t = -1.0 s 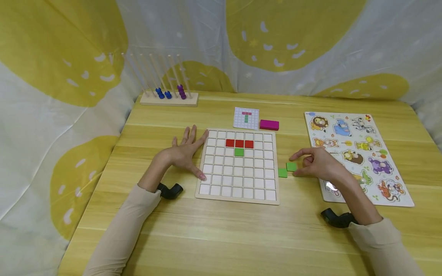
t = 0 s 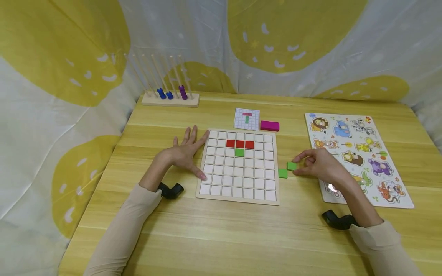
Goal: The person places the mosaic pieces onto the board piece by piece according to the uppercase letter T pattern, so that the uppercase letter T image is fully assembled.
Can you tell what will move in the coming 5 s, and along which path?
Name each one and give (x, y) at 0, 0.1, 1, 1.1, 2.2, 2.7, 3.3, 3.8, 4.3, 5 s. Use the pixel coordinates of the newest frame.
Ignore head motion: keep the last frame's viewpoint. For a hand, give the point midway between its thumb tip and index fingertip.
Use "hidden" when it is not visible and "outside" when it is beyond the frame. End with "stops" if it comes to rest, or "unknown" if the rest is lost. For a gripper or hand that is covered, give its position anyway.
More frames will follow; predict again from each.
green square mosaic tile: (291, 166) (292, 164) (245, 160) (242, 160) stops
right hand: (290, 168) (289, 166) (243, 162) (239, 163) (236, 165) (236, 164) (260, 156) (283, 172) (281, 176) (280, 176)

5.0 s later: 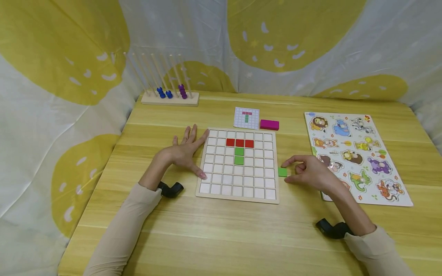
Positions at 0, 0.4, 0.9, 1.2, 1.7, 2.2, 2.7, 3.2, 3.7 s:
green square mosaic tile: (282, 172) (282, 172) (283, 172) (284, 163) (253, 166) (241, 169) stops
right hand: (280, 175) (280, 175) (281, 174) (281, 165) (250, 169) (238, 173) stops

